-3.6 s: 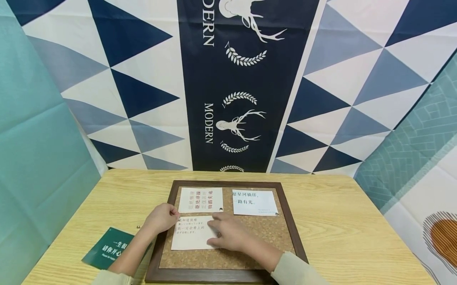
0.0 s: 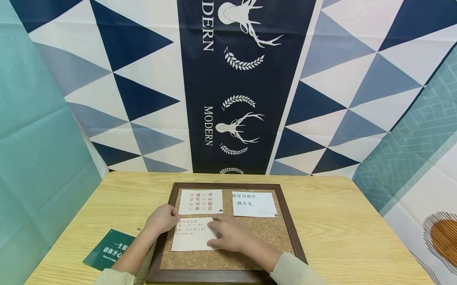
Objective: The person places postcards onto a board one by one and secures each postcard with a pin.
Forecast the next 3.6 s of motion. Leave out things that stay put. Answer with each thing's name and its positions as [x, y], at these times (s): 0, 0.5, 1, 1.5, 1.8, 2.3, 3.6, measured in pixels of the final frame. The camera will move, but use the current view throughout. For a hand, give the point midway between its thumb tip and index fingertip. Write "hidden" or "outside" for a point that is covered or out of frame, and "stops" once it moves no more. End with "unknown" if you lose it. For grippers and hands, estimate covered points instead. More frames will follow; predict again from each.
left hand: [184, 220] [184, 219] [184, 219] [176, 217] [167, 216] [150, 218] [123, 223]

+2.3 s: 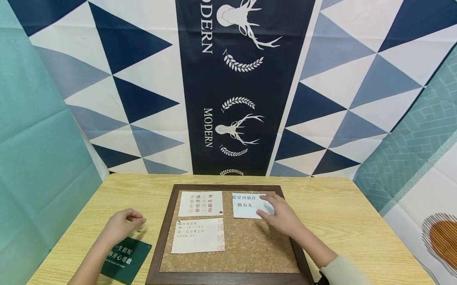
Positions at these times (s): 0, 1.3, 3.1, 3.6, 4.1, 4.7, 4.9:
dark green postcard: [120, 257] [120, 257] [124, 252] [126, 244] [128, 235] [158, 228] [166, 229]
left hand: [150, 220] [123, 225] [114, 245] unknown
right hand: [266, 205] [283, 206] [287, 209] stops

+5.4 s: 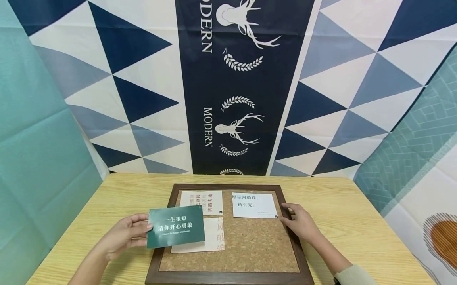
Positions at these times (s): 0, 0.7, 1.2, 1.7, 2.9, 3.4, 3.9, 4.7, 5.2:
dark green postcard: [176, 226] [192, 226] [202, 225] [212, 228] [231, 234] [239, 234] [246, 234] [253, 234] [255, 234]
left hand: [161, 223] [175, 222] [185, 221] [196, 222] [216, 226] [224, 225] [232, 225] [239, 225] [241, 226]

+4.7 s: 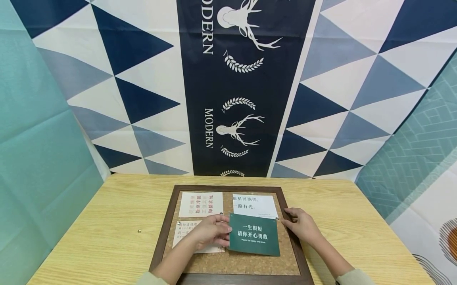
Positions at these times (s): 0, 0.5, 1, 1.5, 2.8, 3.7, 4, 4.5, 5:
left hand: [239, 226] [242, 227] [240, 229] [241, 229] [242, 230] [231, 224] [222, 221] [207, 216] [190, 214]

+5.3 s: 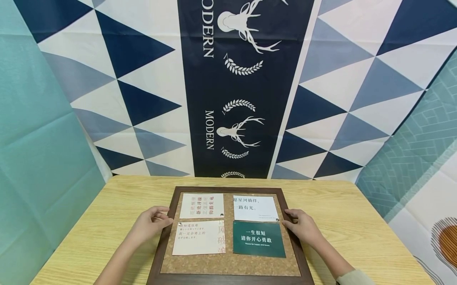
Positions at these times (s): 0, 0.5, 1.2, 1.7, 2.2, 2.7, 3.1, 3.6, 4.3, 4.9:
left hand: [178, 215] [160, 215] [147, 227] [149, 232] [150, 233] [149, 233] [147, 234] [148, 234] [150, 232] [147, 234]

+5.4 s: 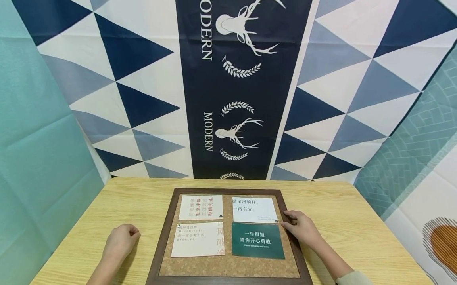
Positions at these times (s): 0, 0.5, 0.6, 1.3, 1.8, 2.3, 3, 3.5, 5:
small metal pin: [139, 233] [141, 232] [142, 231] [154, 225] [162, 224] [172, 225] [180, 225] [193, 226] [232, 224]
left hand: [145, 235] [147, 234] [148, 233] [160, 226] [169, 225] [178, 225] [187, 228] [200, 229] [238, 226]

